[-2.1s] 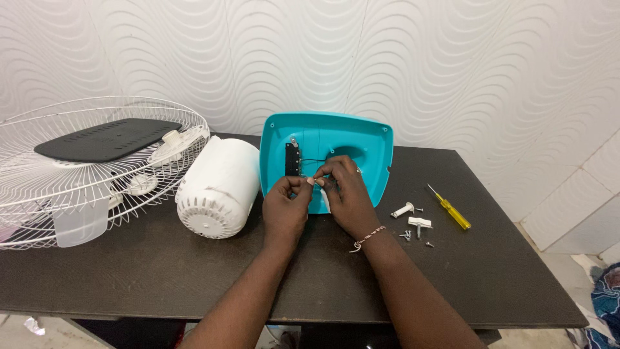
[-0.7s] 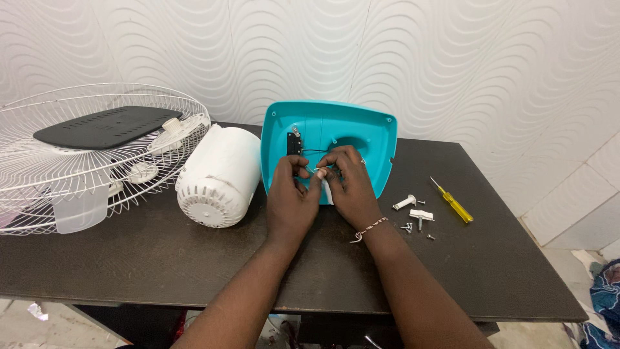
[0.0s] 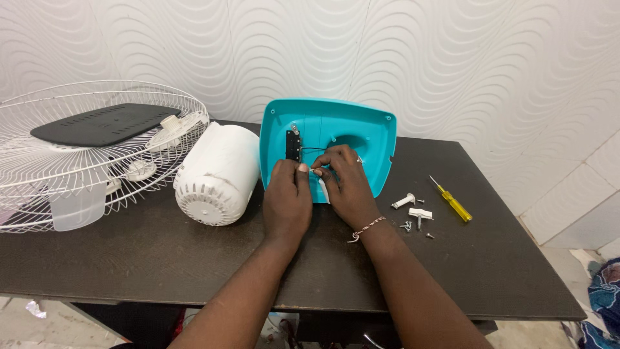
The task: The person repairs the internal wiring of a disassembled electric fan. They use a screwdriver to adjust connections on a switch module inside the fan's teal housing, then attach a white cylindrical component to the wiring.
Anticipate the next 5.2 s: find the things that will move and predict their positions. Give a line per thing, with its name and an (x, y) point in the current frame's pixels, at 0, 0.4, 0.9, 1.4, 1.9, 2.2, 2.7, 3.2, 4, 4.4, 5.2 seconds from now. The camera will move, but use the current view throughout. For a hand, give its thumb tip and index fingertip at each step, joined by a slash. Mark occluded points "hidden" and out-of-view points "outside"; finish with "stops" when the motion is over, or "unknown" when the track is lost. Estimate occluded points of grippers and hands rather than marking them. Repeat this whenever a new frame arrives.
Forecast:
white cylindrical capacitor: (325, 191) (324, 192) (325, 195) (316, 192) (312, 193) stops
left hand: (304, 166)/(302, 173) (311, 169)/(303, 174) (298, 167)/(300, 186) (324, 192)/(312, 191) (319, 194)/(311, 192) (318, 193)/(309, 192) (318, 193)/(309, 188) (316, 194)/(308, 190) (314, 189)/(304, 187) (314, 192)/(295, 163) (313, 189)/(299, 160)
right hand: (316, 170)/(316, 166) (315, 169)/(318, 165) (318, 167)/(325, 164) (311, 165)/(318, 165) (308, 169)/(313, 171) (306, 170)/(312, 171) (305, 172)/(311, 173) (305, 171)/(308, 172) (302, 167)/(305, 162) (304, 166)/(305, 161) (307, 162)/(306, 153)

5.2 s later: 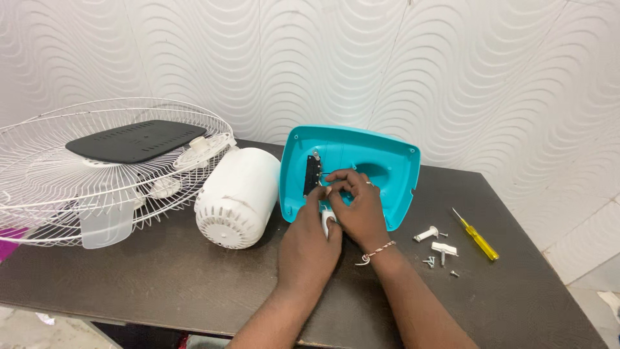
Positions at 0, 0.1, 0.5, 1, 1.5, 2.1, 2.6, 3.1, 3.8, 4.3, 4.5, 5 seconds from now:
white cylindrical capacitor: (328, 219) (329, 219) (330, 217) (329, 215) (328, 216) (326, 216) (326, 215) (328, 214) (327, 217) (338, 215) (342, 214) (345, 213)
left hand: (335, 217)/(321, 186) (334, 219)/(322, 187) (332, 220)/(322, 186) (330, 220)/(320, 188) (330, 221)/(320, 185) (329, 217)/(320, 185) (330, 216)/(319, 185) (333, 217)/(319, 185) (333, 214)/(314, 197) (335, 211)/(318, 200) (340, 210)/(327, 199) (345, 209)/(329, 200)
right hand: (328, 188)/(328, 179) (331, 191)/(331, 178) (334, 188)/(332, 182) (329, 192)/(320, 177) (327, 192)/(322, 181) (326, 196)/(322, 184) (328, 196)/(321, 183) (329, 195)/(322, 184) (332, 191)/(328, 184) (362, 181)/(361, 183) (362, 183)/(362, 187) (351, 204)/(353, 196)

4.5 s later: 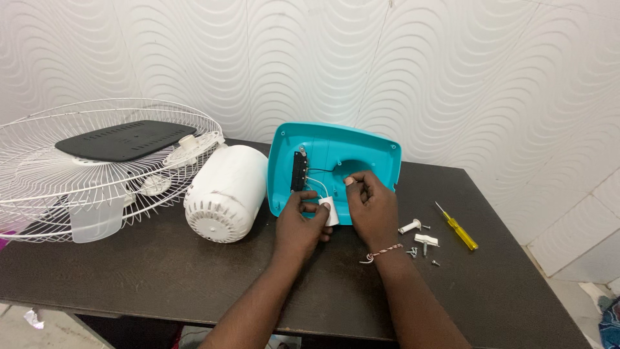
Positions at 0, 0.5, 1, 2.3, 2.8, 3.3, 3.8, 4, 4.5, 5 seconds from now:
white cylindrical capacitor: (329, 210) (332, 209) (342, 191) (341, 185) stops
left hand: (326, 206)/(315, 195) (331, 205)/(316, 197) (326, 205)/(322, 195) (327, 194)/(322, 185) (332, 191)/(325, 175) (331, 195)/(329, 177) stops
right hand: (348, 180)/(348, 184) (338, 200)/(340, 192) (345, 199)/(348, 182) (346, 193)/(348, 164) (346, 190)/(354, 155) (352, 194)/(361, 163) (429, 235)/(430, 225) (447, 262)/(441, 250) (417, 265)/(417, 254) (433, 268)/(426, 253)

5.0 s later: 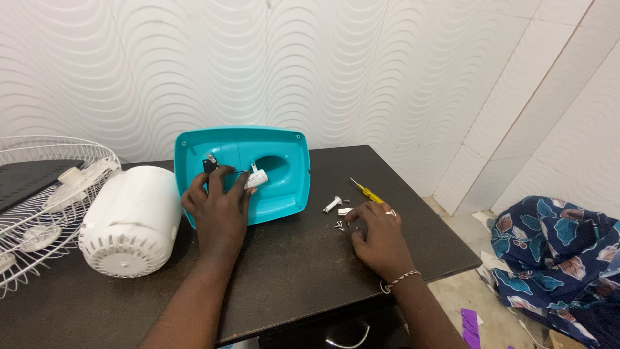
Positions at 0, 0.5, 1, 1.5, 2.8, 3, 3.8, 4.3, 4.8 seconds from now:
small metal screw: hidden hidden (350, 228) (347, 223) (259, 169) (261, 169) (260, 169) (258, 166) (257, 165)
right hand: (358, 233)/(350, 221) (349, 237)/(345, 227) (354, 232)/(352, 222) (348, 228)/(349, 222) (261, 173)/(264, 169) (262, 172)/(264, 168) (261, 173)/(266, 170) (259, 169)/(261, 165) (258, 168)/(260, 164)

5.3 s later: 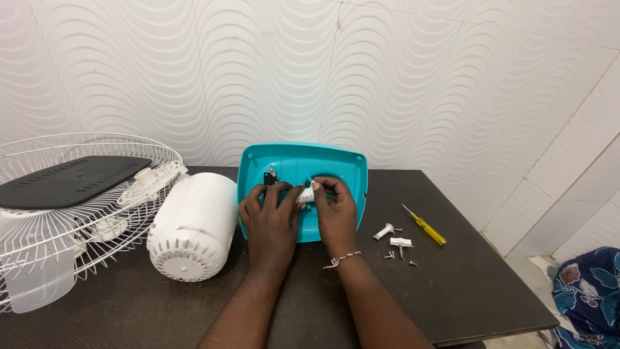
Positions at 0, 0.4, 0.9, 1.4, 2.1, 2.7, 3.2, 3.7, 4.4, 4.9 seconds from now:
left hand: (304, 207)/(300, 189) (306, 208)/(299, 191) (304, 209)/(298, 191) (303, 209)/(297, 189) (306, 195)/(306, 172) (308, 183)/(308, 177) stops
right hand: (315, 185)/(316, 181) (314, 185)/(315, 181) (313, 185)/(313, 182) (312, 182)/(314, 180) (311, 180)/(313, 178) (311, 179)/(312, 178) (316, 184)/(315, 180) (335, 194)/(334, 189) (433, 231)/(438, 222) (431, 230)/(438, 230)

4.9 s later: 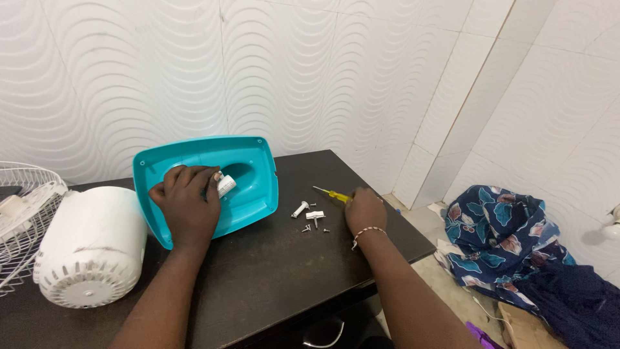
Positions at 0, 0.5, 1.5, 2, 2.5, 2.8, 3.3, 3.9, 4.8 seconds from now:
yellow screwdriver: (339, 197) (285, 177) (242, 194) (238, 199) (230, 181) (231, 185) (238, 186) (233, 184) (236, 188)
right hand: (345, 200)/(351, 199) (279, 188)/(289, 177) (241, 209)/(246, 194) (236, 207)/(238, 194) (226, 186)/(240, 194) (223, 188)/(240, 193) (232, 186)/(248, 192) (233, 185)/(250, 202) (237, 193)/(247, 183)

